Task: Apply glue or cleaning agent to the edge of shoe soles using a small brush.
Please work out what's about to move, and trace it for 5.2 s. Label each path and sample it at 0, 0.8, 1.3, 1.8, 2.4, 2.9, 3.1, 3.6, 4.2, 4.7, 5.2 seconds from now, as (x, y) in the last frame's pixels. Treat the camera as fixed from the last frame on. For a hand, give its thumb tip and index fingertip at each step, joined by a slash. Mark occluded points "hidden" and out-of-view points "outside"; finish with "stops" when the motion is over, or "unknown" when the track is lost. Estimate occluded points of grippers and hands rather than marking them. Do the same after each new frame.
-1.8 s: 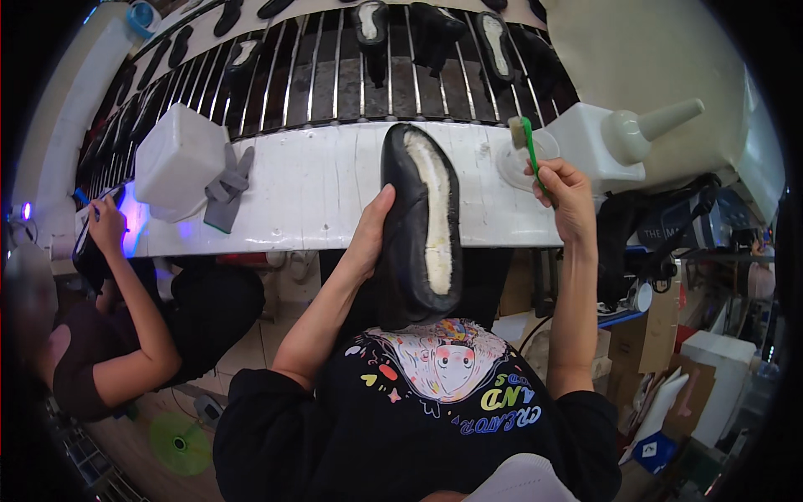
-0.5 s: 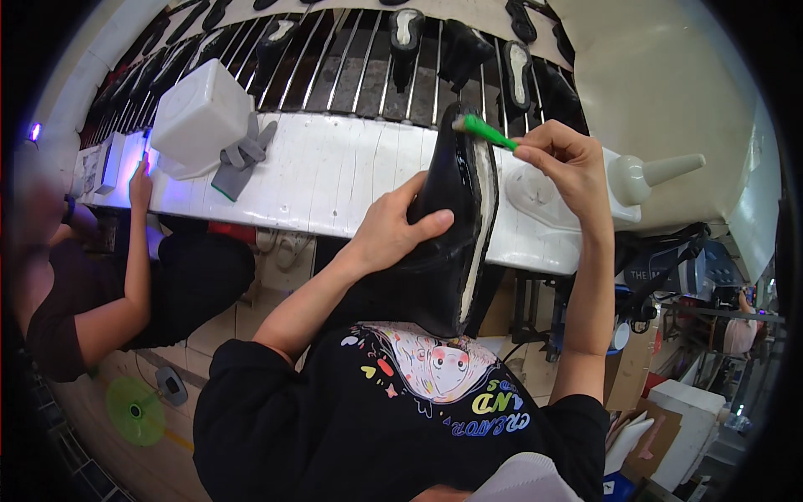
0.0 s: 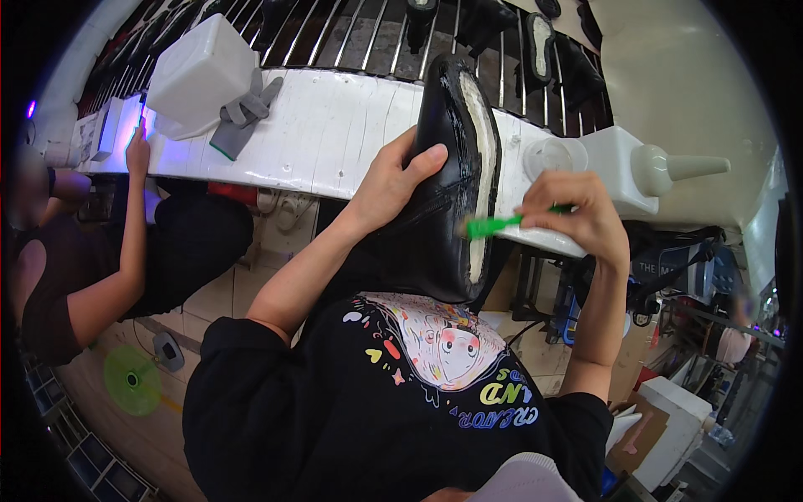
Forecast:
green brush: (499, 225) (499, 235) (486, 214) (473, 178) (482, 164) (473, 151) (489, 176) (490, 194) (495, 208) (490, 194) (487, 193)
black ankle boot: (448, 182) (440, 189) (431, 217) (421, 228) (414, 197) (421, 194) (429, 204) (429, 240) (425, 239) (422, 194) (417, 201)
left hand: (445, 148)/(452, 146) (437, 131)/(451, 150) (453, 160)/(474, 187) (460, 217)/(488, 271) (438, 137)/(467, 186) (425, 133)/(454, 154) (438, 145)/(465, 174) (459, 220)/(476, 258) (454, 214)/(468, 253) (422, 127)/(447, 155) (425, 135)/(446, 163)
right hand: (524, 225)/(529, 216) (520, 237)/(525, 225) (514, 214)/(514, 198) (498, 179)/(496, 161) (510, 167)/(511, 151) (503, 159)/(505, 151) (514, 178)/(513, 165) (514, 199)/(514, 180) (514, 208)/(515, 192) (514, 201)/(514, 189) (509, 195)/(511, 185)

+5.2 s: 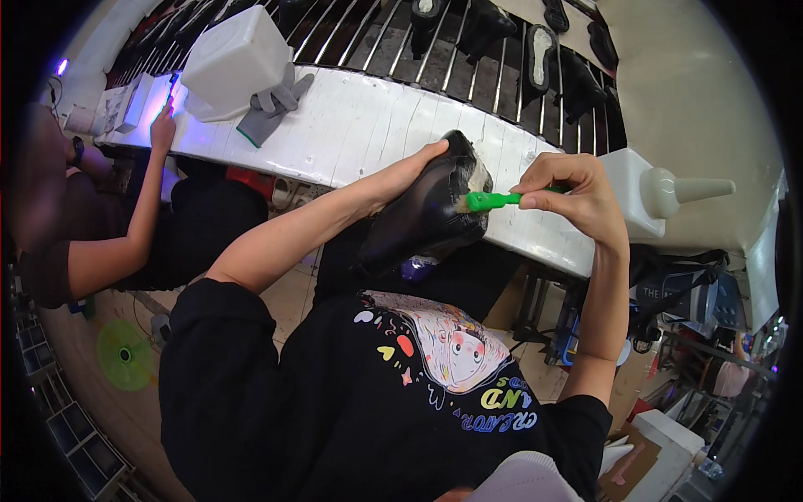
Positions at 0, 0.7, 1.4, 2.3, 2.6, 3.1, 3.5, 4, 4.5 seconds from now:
green brush: (502, 200) (525, 226) (525, 204) (526, 207) (525, 208) (528, 209) (513, 223) (504, 221) (572, 178)
black ankle boot: (433, 207) (430, 233) (383, 140) (356, 29) (343, 1) stops
black ankle boot: (486, 28) (486, 28) (486, 28) (486, 28) (486, 28) (486, 28) (467, 27) (477, 41) (458, 108)
left hand: (448, 142)/(464, 173) (461, 219)/(464, 254) (391, 172)/(357, 121) (355, 54)/(346, 26) (331, 27)/(306, 23) (436, 8)/(438, 13) (450, 4)/(452, 18) (447, 13)/(462, 27) (429, 135)/(394, 101)
right hand: (523, 203)/(526, 194) (543, 214)/(539, 198) (524, 207)/(513, 207) (531, 208)/(514, 209) (529, 210)/(512, 211) (527, 214)/(511, 214) (515, 224)/(497, 226) (504, 225)/(488, 223) (573, 201)/(574, 196)

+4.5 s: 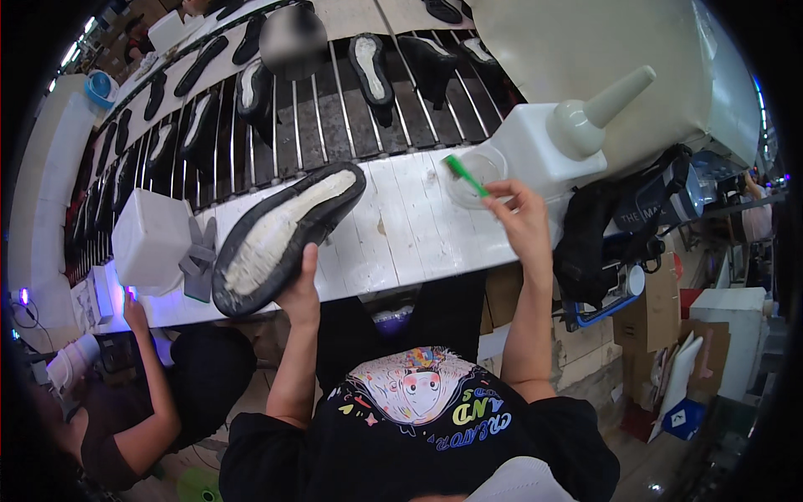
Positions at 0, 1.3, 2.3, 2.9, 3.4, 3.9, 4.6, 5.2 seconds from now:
green brush: (470, 179) (436, 238) (412, 195) (410, 315) (398, 342) (422, 262) (383, 256) (485, 190)
black ankle boot: (289, 238) (373, 300) (391, 295) (378, 298) (380, 303) (374, 294) (372, 231) (368, 285)
left hand: (308, 244)/(266, 230) (414, 303)/(344, 296) (419, 301)/(365, 296) (395, 298)/(353, 280) (400, 325)/(364, 254) (388, 332)/(381, 250) (360, 290)/(381, 239) (330, 256)/(367, 249)
right hand: (483, 203)/(483, 195) (450, 250)/(441, 240) (432, 209)/(438, 208) (423, 321)/(418, 308) (417, 338)/(405, 322) (436, 278)/(435, 264) (421, 239)/(419, 225) (497, 200)/(506, 201)

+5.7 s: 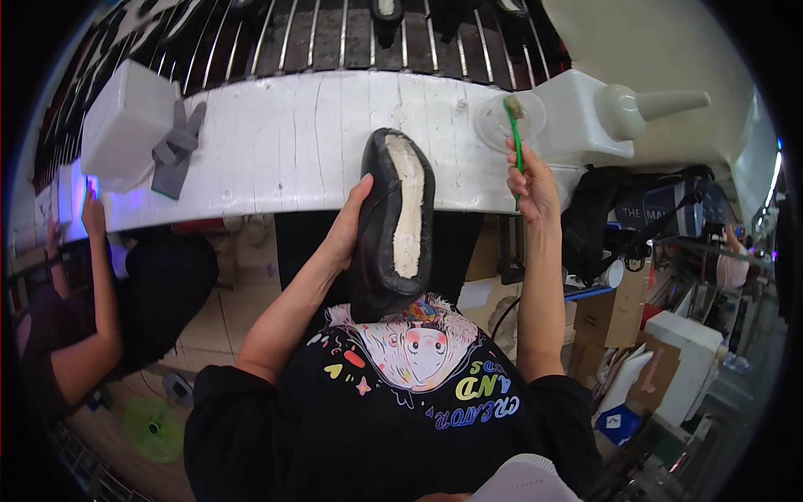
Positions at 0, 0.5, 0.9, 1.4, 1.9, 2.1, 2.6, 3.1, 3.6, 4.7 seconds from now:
green brush: (517, 136) (447, 218) (424, 155) (424, 147) (458, 248) (449, 200) (453, 177) (463, 233) (458, 216) (503, 70)
black ankle boot: (394, 223) (407, 228) (407, 230) (410, 230) (407, 231) (407, 229) (405, 206) (399, 208) (411, 251) (292, 138)
left hand: (368, 176)/(407, 189) (383, 178)/(414, 192) (391, 180)/(417, 194) (392, 180)/(419, 197) (392, 180)/(417, 196) (394, 178)/(417, 193) (387, 150)/(407, 164) (395, 136)/(420, 163) (432, 187)/(456, 228) (341, 148)/(299, 106)
right hand: (524, 150)/(509, 148) (464, 222)/(464, 214) (446, 165)/(451, 162) (446, 151)/(451, 151) (473, 247)/(474, 237) (471, 208)/(473, 205) (478, 196)/(478, 192) (483, 231)/(485, 219) (473, 220)/(471, 202) (508, 97)/(505, 87)

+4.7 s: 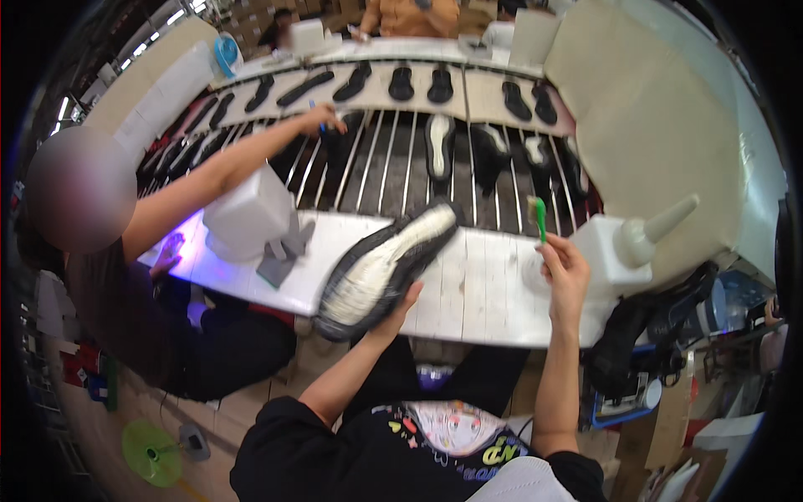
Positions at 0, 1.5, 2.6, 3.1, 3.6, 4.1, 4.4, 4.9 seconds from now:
green brush: (541, 226) (434, 322) (503, 277) (504, 280) (507, 280) (497, 276) (497, 266) (494, 263)
black ankle boot: (386, 270) (420, 306) (401, 268) (413, 292) (381, 242) (351, 144) stops
left hand: (422, 284)/(395, 246) (427, 316)/(405, 294) (413, 267)/(394, 243) (402, 354)/(409, 283) (370, 270)/(376, 245) (344, 143)/(296, 140) (420, 318)/(448, 263) (420, 491)/(443, 459)
right hand: (544, 248)/(542, 240) (458, 332)/(456, 322) (506, 292)/(508, 288) (508, 297)/(510, 292) (513, 293)/(514, 287) (509, 292)/(511, 287) (508, 285)/(509, 279) (521, 318)/(521, 313)

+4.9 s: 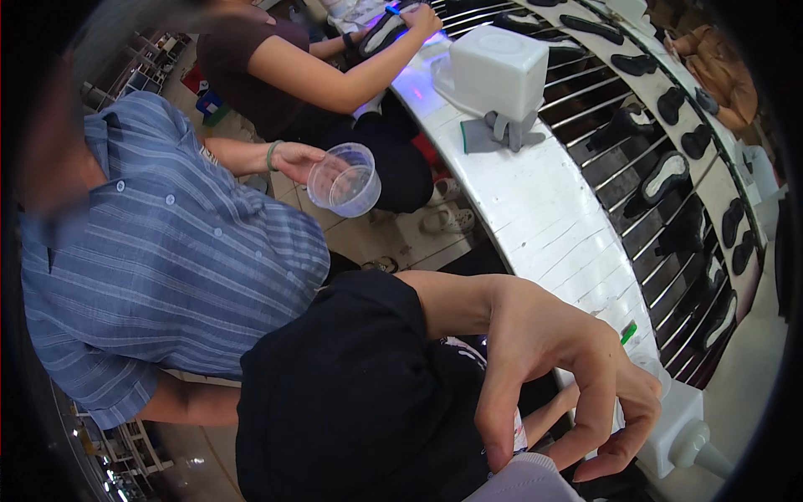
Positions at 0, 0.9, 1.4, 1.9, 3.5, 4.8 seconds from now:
green brush: (626, 335) (617, 376) (620, 381) stops
left hand: (476, 470)/(528, 461) (510, 445)/(517, 439) (487, 337)/(498, 329) (495, 345)/(499, 337) (499, 364)/(501, 356) (497, 354)/(505, 345)
right hand: (588, 391)/(592, 388) (618, 378)/(619, 378) (543, 335)/(548, 326) (534, 349)/(540, 347) unknown

